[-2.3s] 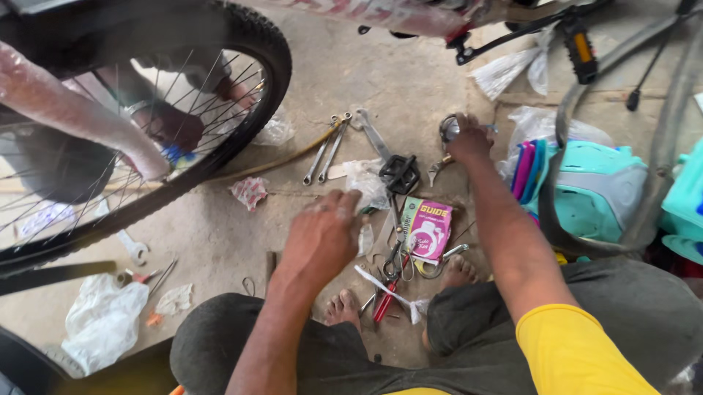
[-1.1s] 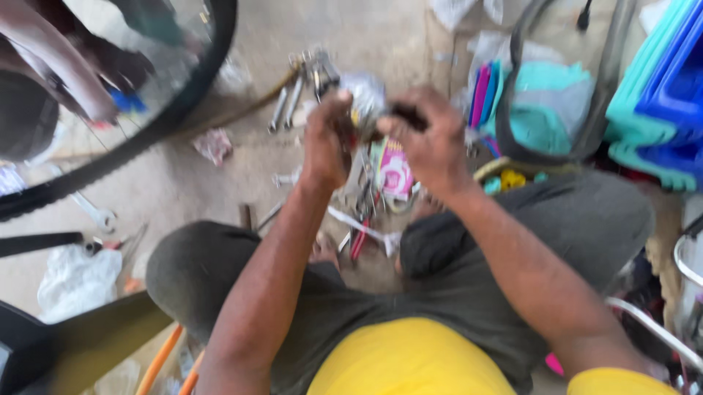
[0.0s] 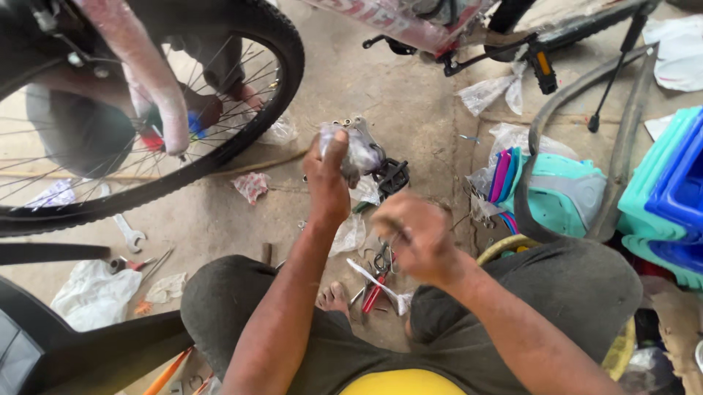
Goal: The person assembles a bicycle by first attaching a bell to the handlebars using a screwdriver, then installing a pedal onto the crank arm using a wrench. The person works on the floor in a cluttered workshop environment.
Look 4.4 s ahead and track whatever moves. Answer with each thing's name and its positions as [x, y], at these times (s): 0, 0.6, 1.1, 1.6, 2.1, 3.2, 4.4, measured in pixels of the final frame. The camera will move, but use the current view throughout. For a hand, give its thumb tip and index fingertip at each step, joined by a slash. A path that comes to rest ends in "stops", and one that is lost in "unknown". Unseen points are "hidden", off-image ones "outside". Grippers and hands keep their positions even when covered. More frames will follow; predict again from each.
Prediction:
chrome bicycle bell with red lever: [351, 151] [376, 176] [394, 171] [404, 200] [398, 183] [418, 158] [398, 120]
clear printed plastic bell wrapper: [357, 148] [372, 167] [391, 165] [399, 189] hidden [305, 225] [305, 225]
left hand: [343, 134]/[351, 140] [377, 154]/[386, 156] [399, 170]/[394, 166] [409, 169]/[405, 173] [358, 170]/[334, 130] [415, 188]/[403, 155] [387, 180]/[373, 154]
right hand: [380, 216]/[385, 210] [404, 182]/[407, 178] [437, 146]/[420, 154] [428, 159]/[383, 165] [417, 165]/[403, 161] [420, 186]/[410, 180] [417, 161]/[429, 157]

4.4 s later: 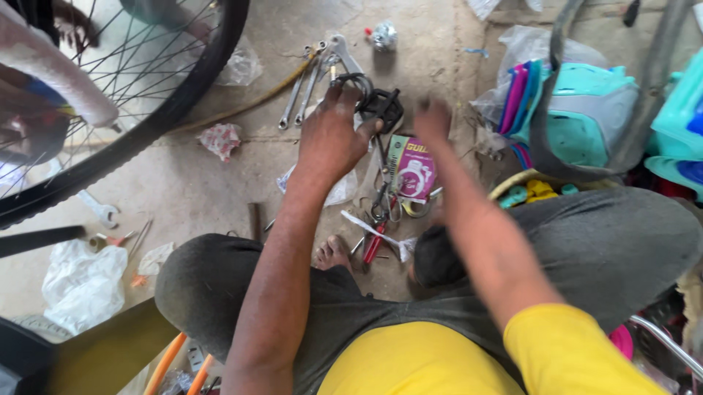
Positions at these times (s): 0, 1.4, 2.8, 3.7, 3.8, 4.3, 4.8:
chrome bicycle bell with red lever: [382, 37] [382, 37] [360, 93] [316, 107] [309, 104] [301, 108] [307, 110]
red-handled screwdriver: [376, 238] [390, 193] [390, 267] [412, 203] [414, 203] [402, 212] [400, 208]
left hand: [378, 124]/[358, 92] [378, 124]/[375, 111] [355, 91]/[357, 78] [279, 89]/[303, 80] [267, 86]/[292, 76] [258, 97]/[286, 82] [265, 94]/[294, 80]
right hand: [412, 88]/[425, 81] [403, 131]/[411, 122] [387, 255]/[370, 252] [429, 233]/[422, 200] [426, 231]/[429, 203] [411, 245]/[418, 216] [408, 240]/[408, 215]

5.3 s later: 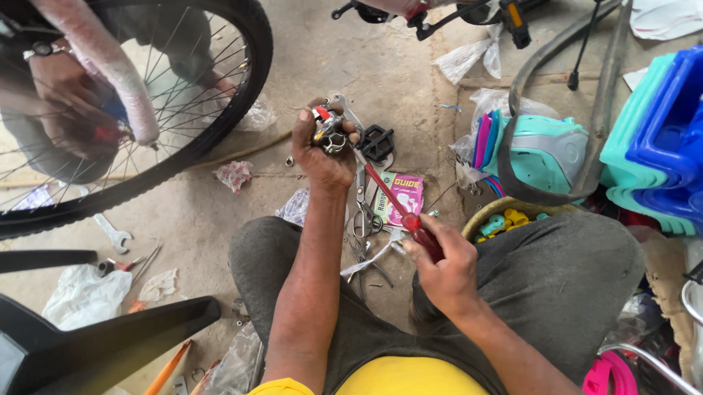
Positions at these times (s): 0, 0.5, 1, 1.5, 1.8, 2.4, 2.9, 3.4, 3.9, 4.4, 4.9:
chrome bicycle bell with red lever: [330, 128] [330, 133] [329, 145] [350, 157] [337, 140] [327, 143] [331, 144] [346, 148] [345, 144] [346, 144] [364, 153]
red-handled screwdriver: [406, 216] [415, 225] [400, 242] [416, 242] [388, 305] [392, 261] [398, 249] [420, 247] [423, 246] [425, 246] [410, 230]
left hand: [301, 112]/[319, 101] [307, 118]/[322, 105] [303, 139]/[326, 115] [325, 148]/[350, 128] [309, 122]/[326, 118] [299, 127]/[321, 118] [305, 126]/[324, 117] [327, 133]/[338, 121] [324, 130]/[337, 120] [324, 129]/[338, 119] [350, 140]/[357, 125]
right hand: [413, 239]/[422, 217] [429, 246]/[418, 235] [407, 269]/[393, 238] [396, 216]/[399, 216] [374, 325]/[375, 288] [392, 299]/[405, 257] [396, 282]/[408, 241] [426, 272]/[431, 245] [455, 262]/[431, 249] [443, 264]/[444, 241] [406, 241]/[404, 230]

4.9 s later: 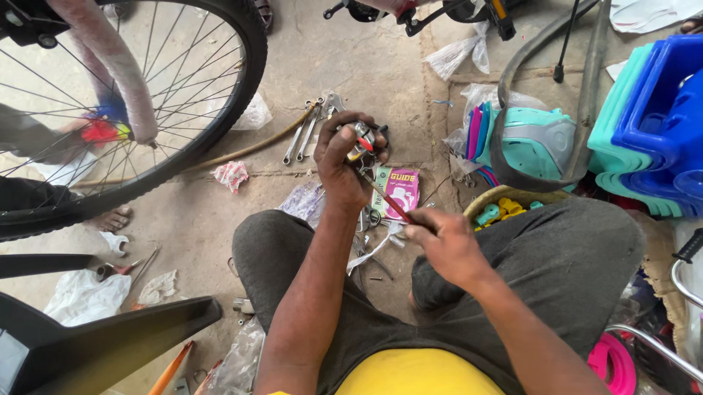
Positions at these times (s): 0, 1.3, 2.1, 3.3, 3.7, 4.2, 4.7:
chrome bicycle bell with red lever: [361, 144] [393, 153] [391, 159] [400, 159] [397, 159] [399, 168] [402, 171]
red-handled screwdriver: [409, 219] [412, 224] [410, 217] [418, 215] [417, 210] [415, 217] [421, 213]
left hand: [348, 131]/[354, 117] [383, 142]/[389, 124] [398, 144]/[393, 137] [397, 141]/[403, 144] [401, 143]/[403, 142] [393, 160]/[401, 144] [394, 163]/[405, 150]
right hand: [405, 230]/[402, 220] [408, 173]/[404, 179] [424, 165]/[418, 180] [422, 166]/[419, 170] [419, 172]/[422, 170] [430, 170]/[424, 174] [427, 173]/[425, 173]

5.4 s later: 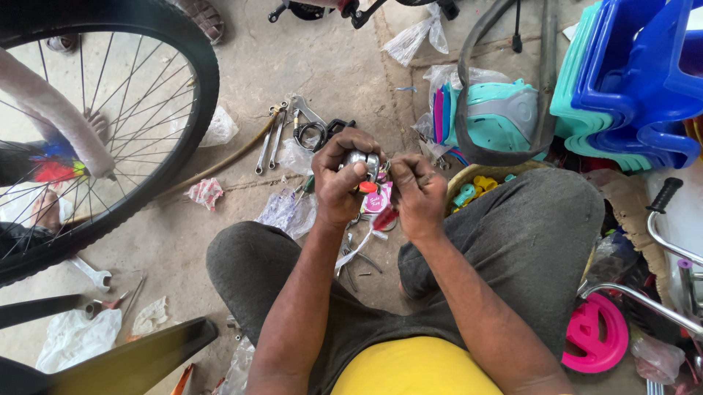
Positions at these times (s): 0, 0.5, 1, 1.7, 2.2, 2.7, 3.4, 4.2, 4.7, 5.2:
chrome bicycle bell with red lever: [367, 170] [365, 170] [365, 174] [280, 162] outside [155, 238] [266, 248] [397, 312] outside outside
red-handled screwdriver: [391, 212] [390, 208] [389, 213] [420, 195] [331, 247] [326, 213] [160, 201] [313, 279] outside hidden
left hand: [359, 167]/[369, 149] [361, 169]/[368, 151] [370, 179]/[372, 157] [233, 168]/[252, 138] outside [151, 216]/[151, 217] [247, 249]/[253, 249] [359, 303]/[367, 293] outside outside
right hand: [397, 166]/[392, 163] [395, 173]/[397, 165] [401, 170]/[395, 170] [494, 80]/[440, 128] [253, 167]/[266, 202] [255, 224]/[264, 227] [99, 219]/[118, 228] [240, 273]/[252, 281] outside unknown

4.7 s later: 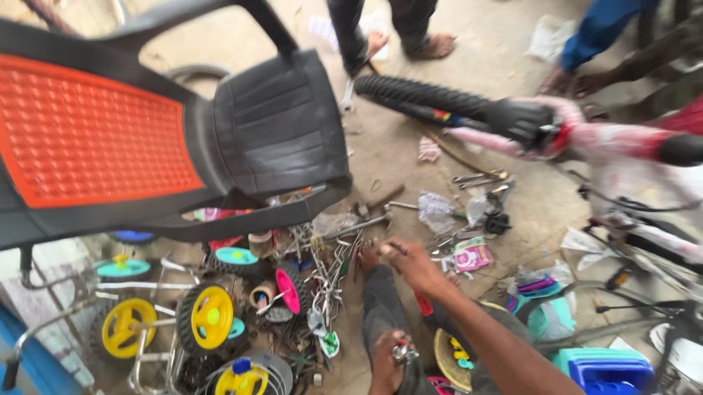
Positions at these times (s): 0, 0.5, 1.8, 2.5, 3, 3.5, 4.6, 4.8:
chrome bicycle bell with red lever: [403, 352] [359, 276] [548, 361] [666, 330] [678, 293] outside [602, 247] [591, 196]
red-handled screwdriver: [418, 294] [638, 338] outside outside outside outside [545, 197] [531, 126]
pink bicycle: [621, 187] [621, 187] [624, 234] [689, 268] outside outside outside outside
left hand: [399, 329]/[402, 328] [348, 254]/[361, 257] [597, 380]/[583, 318] [692, 358]/[694, 323] outside outside [647, 267]/[639, 280] [663, 238]/[659, 261]
right hand: [384, 247]/[382, 252] [568, 280]/[554, 265] outside/[556, 384] outside outside [632, 361]/[620, 366] [579, 261]/[580, 235] [549, 214]/[547, 189]

